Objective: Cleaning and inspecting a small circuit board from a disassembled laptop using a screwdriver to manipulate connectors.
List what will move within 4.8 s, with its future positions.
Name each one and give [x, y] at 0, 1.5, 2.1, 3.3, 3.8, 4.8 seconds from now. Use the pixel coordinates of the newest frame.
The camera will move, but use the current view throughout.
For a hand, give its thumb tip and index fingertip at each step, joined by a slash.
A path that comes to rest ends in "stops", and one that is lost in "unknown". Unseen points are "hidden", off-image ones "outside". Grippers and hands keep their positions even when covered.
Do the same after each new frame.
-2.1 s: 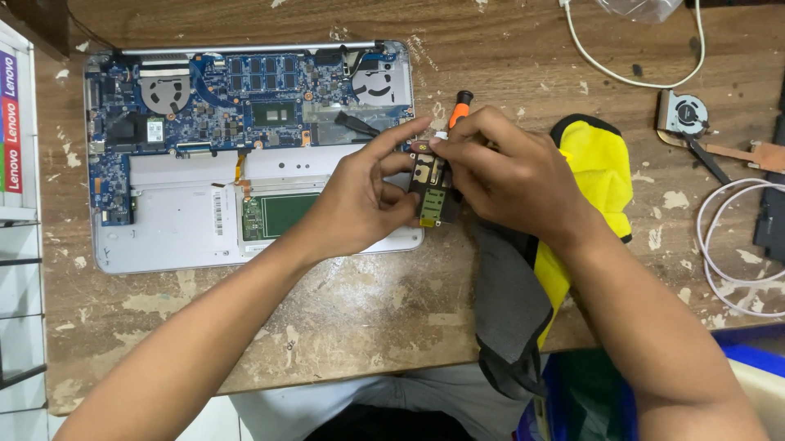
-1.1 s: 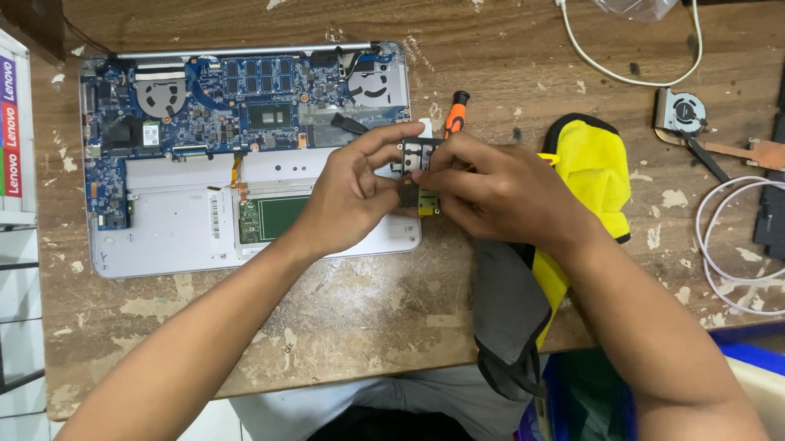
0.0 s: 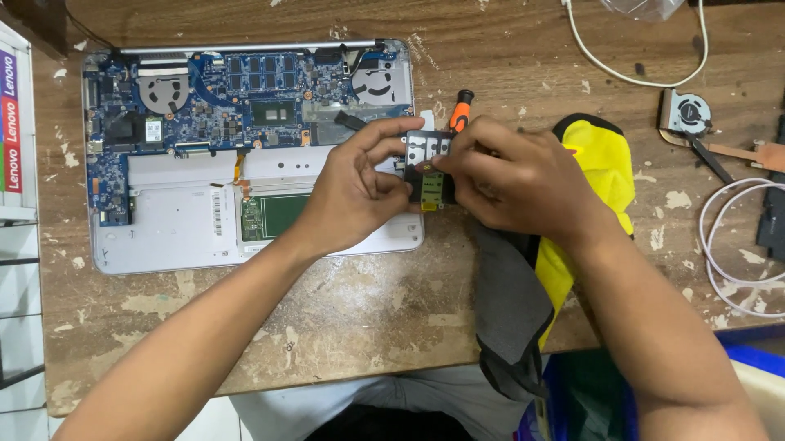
small black and green circuit board module: [428, 169] [425, 156] [419, 153] [412, 139] stops
small yellow-handled brush: [497, 159] [460, 172] [425, 174] [450, 162] [452, 154] [460, 166]
left hand: [404, 195]/[420, 124] [401, 174]/[409, 114] [399, 160]/[395, 135] [383, 151]/[361, 146] [385, 155]/[362, 153] [387, 150]/[352, 154]
right hand: [460, 165]/[451, 174] [452, 176]/[441, 168] [442, 170]/[438, 176] [455, 167]/[458, 169] [458, 168]/[465, 175] [464, 168]/[457, 174]

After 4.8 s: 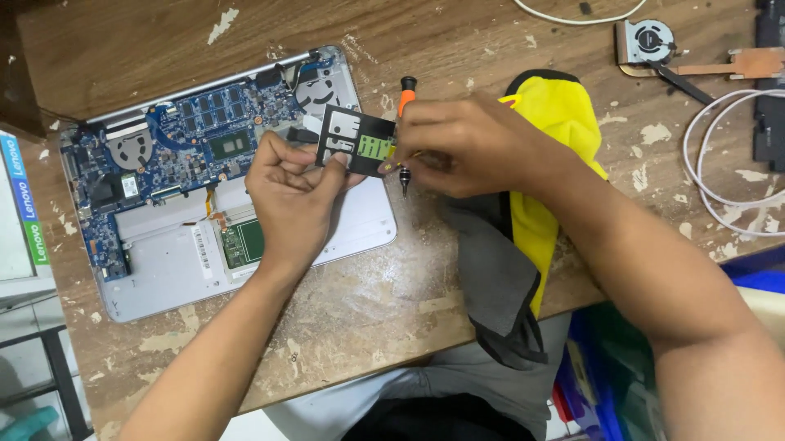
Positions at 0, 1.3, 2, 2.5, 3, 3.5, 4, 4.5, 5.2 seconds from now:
small black and green circuit board module: [357, 142] [358, 146] [365, 150] [370, 157] [380, 166] [378, 169] [383, 176] [385, 182] [387, 182]
small yellow-handled brush: [410, 156] [391, 150] [442, 144] [443, 144] [453, 141] [425, 151] [399, 161] [398, 154] [392, 138]
left hand: [339, 156]/[304, 168] [341, 161]/[310, 139] [360, 169]/[337, 142] [365, 172]/[342, 144] [369, 180]/[350, 146] [367, 177]/[352, 143] [369, 181]/[364, 147] [366, 174]/[378, 141] [364, 176]/[378, 145]
right hand: [415, 157]/[407, 165] [408, 152]/[417, 160] [400, 170]/[406, 179] [405, 171]/[409, 175] [418, 177]/[421, 177] [412, 174]/[418, 177] [411, 162]/[413, 165] [412, 151]/[413, 159] [406, 137]/[402, 146]

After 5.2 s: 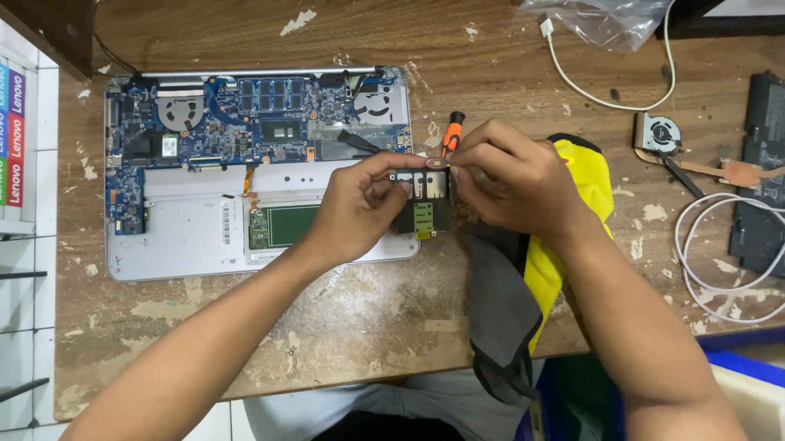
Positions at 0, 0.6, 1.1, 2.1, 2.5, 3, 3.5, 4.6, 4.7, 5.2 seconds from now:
small black and green circuit board module: [423, 200] [420, 200] [419, 195] [414, 203] [414, 207] [411, 213] [411, 209] [413, 210] [412, 210] [404, 190]
small yellow-handled brush: [444, 162] [436, 178] [435, 179] [442, 166] [438, 173] [482, 183] [492, 175] [438, 176] [437, 176] [439, 197]
left hand: [403, 189]/[424, 164] [413, 201]/[430, 168] [420, 215]/[429, 162] [409, 216]/[432, 160] [409, 215]/[438, 154] [407, 226]/[438, 164] [406, 225]/[440, 160] [408, 221]/[441, 155] [407, 219]/[438, 153] [393, 191]/[421, 149]
right hand: [456, 164]/[453, 171] [450, 180]/[449, 183] [450, 183]/[449, 185] [454, 169]/[452, 174] [454, 174]/[456, 181] [442, 186]/[441, 196] [450, 183]/[452, 193] [455, 176]/[456, 183] [454, 177]/[457, 184] [453, 199]/[461, 201]

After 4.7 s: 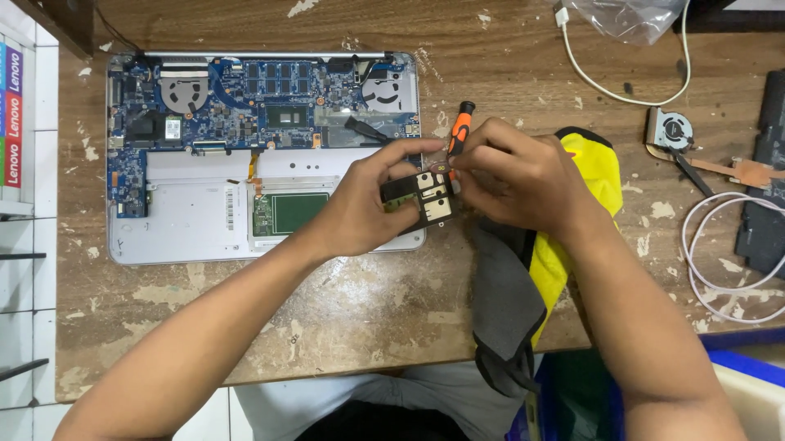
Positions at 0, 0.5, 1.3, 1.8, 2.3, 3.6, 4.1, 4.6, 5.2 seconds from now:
small black and green circuit board module: [418, 200] [410, 178] [419, 168] [423, 176] [429, 183] [421, 167] [420, 172] [429, 187] [430, 178]
small yellow-handled brush: [445, 165] [446, 187] [446, 172] [445, 177] [449, 164] [449, 166] [456, 147] [446, 161] [440, 172]
left hand: [413, 209]/[447, 142] [399, 180]/[429, 138] [417, 180]/[413, 126] [416, 188]/[407, 138] [420, 199]/[419, 133] [416, 181]/[412, 125] [416, 187]/[417, 128] [421, 200]/[433, 141] [413, 196]/[430, 133]
right hand: [462, 167]/[465, 174] [460, 189]/[468, 192] [457, 173]/[462, 175] [455, 175]/[460, 180] [457, 163]/[463, 170] [458, 169]/[472, 175] [468, 149]/[473, 156] [458, 163]/[462, 172] [452, 172]/[456, 178]

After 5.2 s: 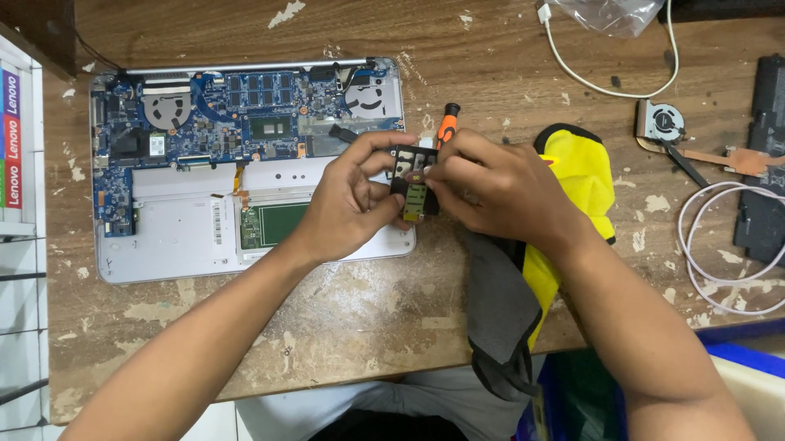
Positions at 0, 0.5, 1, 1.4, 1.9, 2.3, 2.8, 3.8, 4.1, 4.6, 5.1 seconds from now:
small black and green circuit board module: [416, 183] [417, 184] [418, 184] [414, 179] [414, 182] [413, 183] [413, 182] [415, 200] [414, 203] [414, 203] [416, 197]
small yellow-handled brush: [426, 176] [429, 167] [432, 160] [431, 178] [435, 181] [435, 182] [435, 181] [423, 171] [422, 179] [416, 189] [422, 190]
left hand: [401, 202]/[414, 137] [400, 201]/[413, 138] [395, 201]/[414, 138] [397, 198]/[413, 135] [401, 193]/[414, 137] [403, 192]/[415, 137] [402, 193]/[414, 137] [412, 209]/[426, 148] stops
right hand: [437, 176]/[442, 182] [440, 168]/[444, 173] [440, 162]/[446, 167] [432, 180]/[440, 182] [431, 182]/[435, 183] [431, 182]/[434, 185] [429, 182]/[434, 184] [432, 170]/[434, 176] [430, 176]/[433, 183] [431, 185]/[428, 191] [434, 187]/[431, 192]

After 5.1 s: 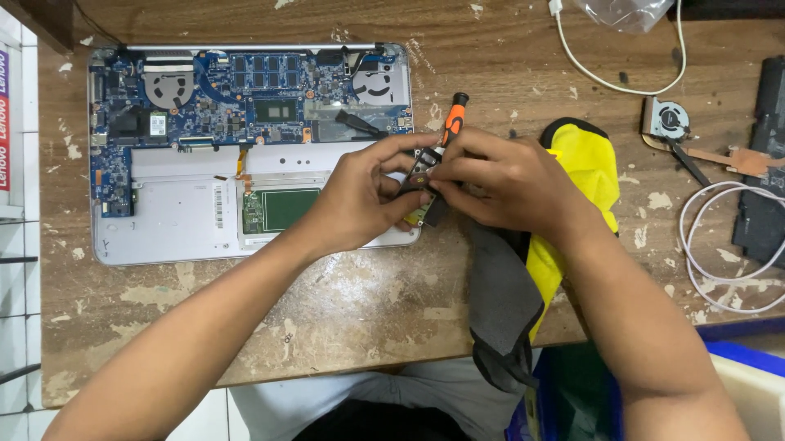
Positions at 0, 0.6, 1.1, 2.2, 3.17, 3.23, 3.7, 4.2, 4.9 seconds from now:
small yellow-handled brush: [429, 180] [448, 153] [456, 147] [443, 164] [439, 159] [440, 157] [442, 158] [444, 156] [440, 151]
left hand: [424, 201]/[437, 137] [422, 191]/[432, 130] [420, 197]/[437, 135] [423, 196]/[431, 119] [419, 203]/[438, 131] [419, 203]/[437, 131] [419, 193]/[428, 121] [422, 199]/[442, 140] [418, 200]/[437, 136]
right hand: [441, 176]/[438, 181] [456, 152]/[455, 157] [459, 144]/[457, 150] [448, 162]/[449, 169] [450, 156]/[452, 164] [451, 152]/[451, 161] [451, 157]/[451, 164] [453, 153]/[453, 164] [449, 152]/[450, 157]

